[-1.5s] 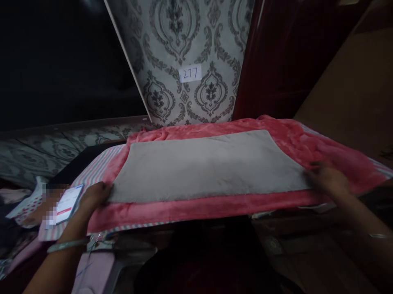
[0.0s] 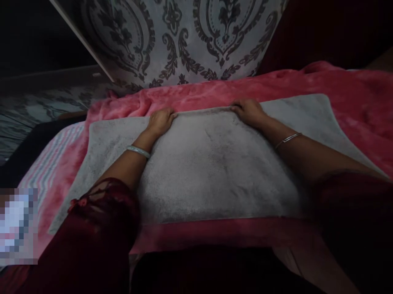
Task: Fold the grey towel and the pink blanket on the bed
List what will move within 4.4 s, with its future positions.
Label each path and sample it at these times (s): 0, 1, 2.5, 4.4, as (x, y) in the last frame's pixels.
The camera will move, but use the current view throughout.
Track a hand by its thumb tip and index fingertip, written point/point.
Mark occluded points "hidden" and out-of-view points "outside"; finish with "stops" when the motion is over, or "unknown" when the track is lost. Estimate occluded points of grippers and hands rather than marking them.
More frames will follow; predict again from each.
grey towel: (212, 159) (205, 157) (206, 158) (194, 160)
left hand: (176, 115)/(173, 118) (201, 108)/(198, 112) (162, 160)/(166, 143) (163, 169)/(168, 154)
right hand: (231, 107)/(230, 109) (254, 103)/(251, 106) (290, 152)/(287, 134) (316, 148)/(304, 143)

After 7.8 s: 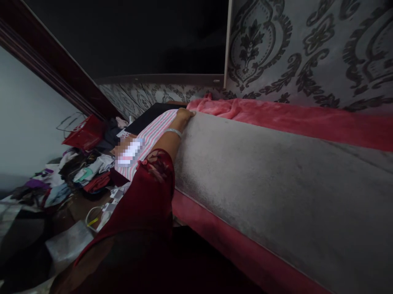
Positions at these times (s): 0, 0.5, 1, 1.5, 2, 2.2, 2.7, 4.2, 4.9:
grey towel: (301, 192) (303, 193) (327, 219) (298, 201) (261, 173) (260, 160) (260, 181) (268, 179) (300, 185)
left hand: (196, 115)/(192, 115) (180, 138)/(177, 141) (169, 146)/(167, 146) (166, 150)/(165, 151) (165, 151)/(166, 153) (165, 151)/(167, 153) (165, 150)/(167, 151) (167, 144)/(165, 146) (286, 167)/(293, 149)

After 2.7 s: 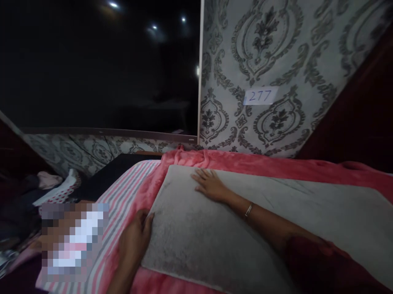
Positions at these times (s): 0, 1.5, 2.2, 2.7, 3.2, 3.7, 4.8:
grey towel: (264, 229) (261, 222) (294, 225) (294, 225) (294, 225) (294, 225) (251, 206)
left hand: (149, 215)/(150, 216) (152, 206)/(149, 211) (268, 206)/(263, 189) (280, 210)/(279, 194) (282, 208)/(280, 193) (287, 207)/(282, 194) (265, 211)/(263, 197)
right hand: (194, 187)/(191, 175) outside/(381, 234) (300, 224)/(289, 202) (335, 187)/(331, 177) (321, 205)/(315, 187) outside outside

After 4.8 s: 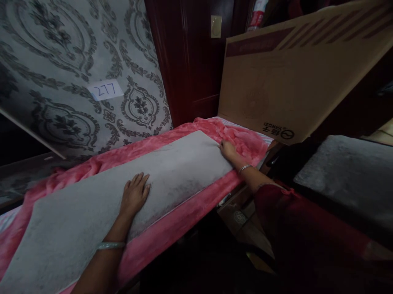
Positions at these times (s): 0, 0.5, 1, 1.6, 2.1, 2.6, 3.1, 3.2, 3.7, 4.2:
grey towel: (135, 189) (133, 190) (134, 190) (149, 183) stops
left hand: (147, 185)/(148, 176) (147, 185)/(148, 176) (147, 186)/(147, 176) (173, 174)/(176, 167) (201, 150)/(200, 143) (208, 144)/(209, 138) (199, 135)/(200, 130) (199, 136)/(199, 129) (183, 145)/(184, 140) (172, 166)/(173, 158)
right hand: (219, 145)/(219, 145) (221, 150)/(221, 150) (219, 151)/(217, 148) (206, 158)/(205, 153) (210, 157)/(206, 151) (207, 158)/(204, 151) (207, 159)/(204, 152) stops

